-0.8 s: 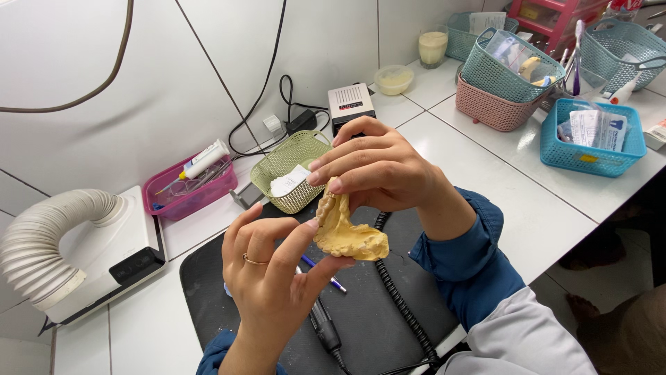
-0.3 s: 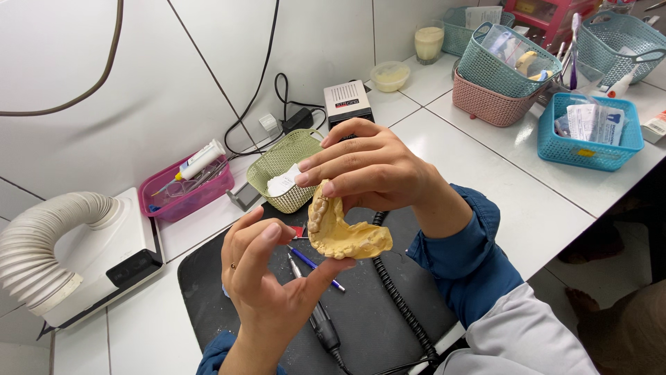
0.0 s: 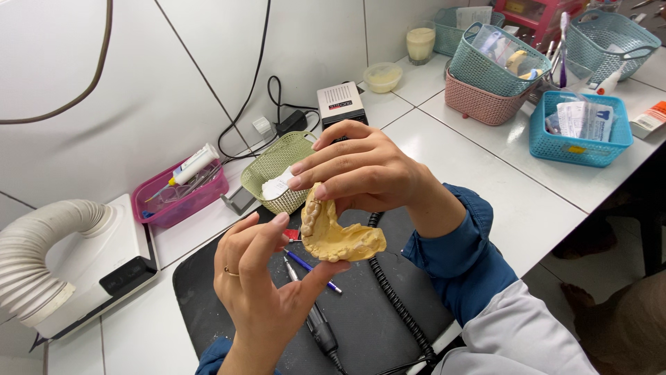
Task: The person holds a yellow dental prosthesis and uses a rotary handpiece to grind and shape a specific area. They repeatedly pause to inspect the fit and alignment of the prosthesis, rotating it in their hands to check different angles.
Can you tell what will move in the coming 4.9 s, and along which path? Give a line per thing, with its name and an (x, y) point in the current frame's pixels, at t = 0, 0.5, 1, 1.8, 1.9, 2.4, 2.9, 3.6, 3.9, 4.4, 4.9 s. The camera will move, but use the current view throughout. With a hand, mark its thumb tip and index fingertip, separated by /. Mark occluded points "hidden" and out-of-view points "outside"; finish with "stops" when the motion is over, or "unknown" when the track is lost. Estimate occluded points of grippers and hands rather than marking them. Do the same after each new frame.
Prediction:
yellow dental cast with prosthesis: (334, 233) (333, 237) (337, 246) (331, 249) (329, 248) (325, 218) (327, 228) (297, 229) (302, 231) (315, 234) (322, 232)
left hand: (349, 263)/(277, 220) (352, 263)/(265, 197) (348, 275)/(305, 203) (337, 282)/(310, 206) (335, 279)/(309, 201) (309, 259)/(247, 217) (317, 343)/(326, 317) (326, 261)/(256, 204) (329, 265)/(267, 206) (346, 265)/(271, 225) (354, 266)/(283, 231)
right hand: (331, 216)/(318, 199) (335, 221)/(319, 200) (341, 230)/(330, 207) (326, 226)/(320, 203) (326, 222)/(320, 204) (305, 199)/(301, 184) (310, 211)/(304, 194) (294, 207)/(282, 200) (293, 208)/(283, 202) (315, 217)/(310, 185) (320, 217)/(313, 186)

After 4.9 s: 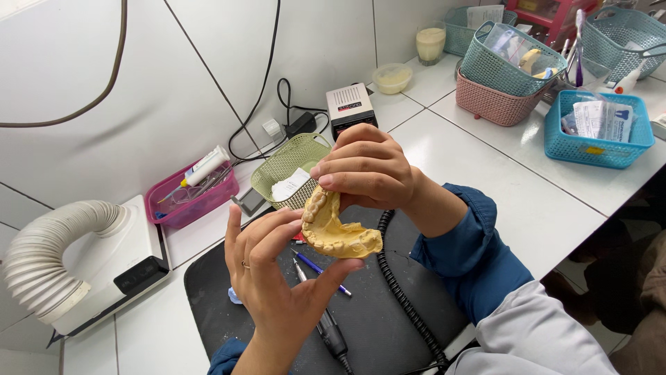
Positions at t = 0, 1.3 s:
left hand: (364, 263)/(295, 227) (368, 265)/(304, 202)

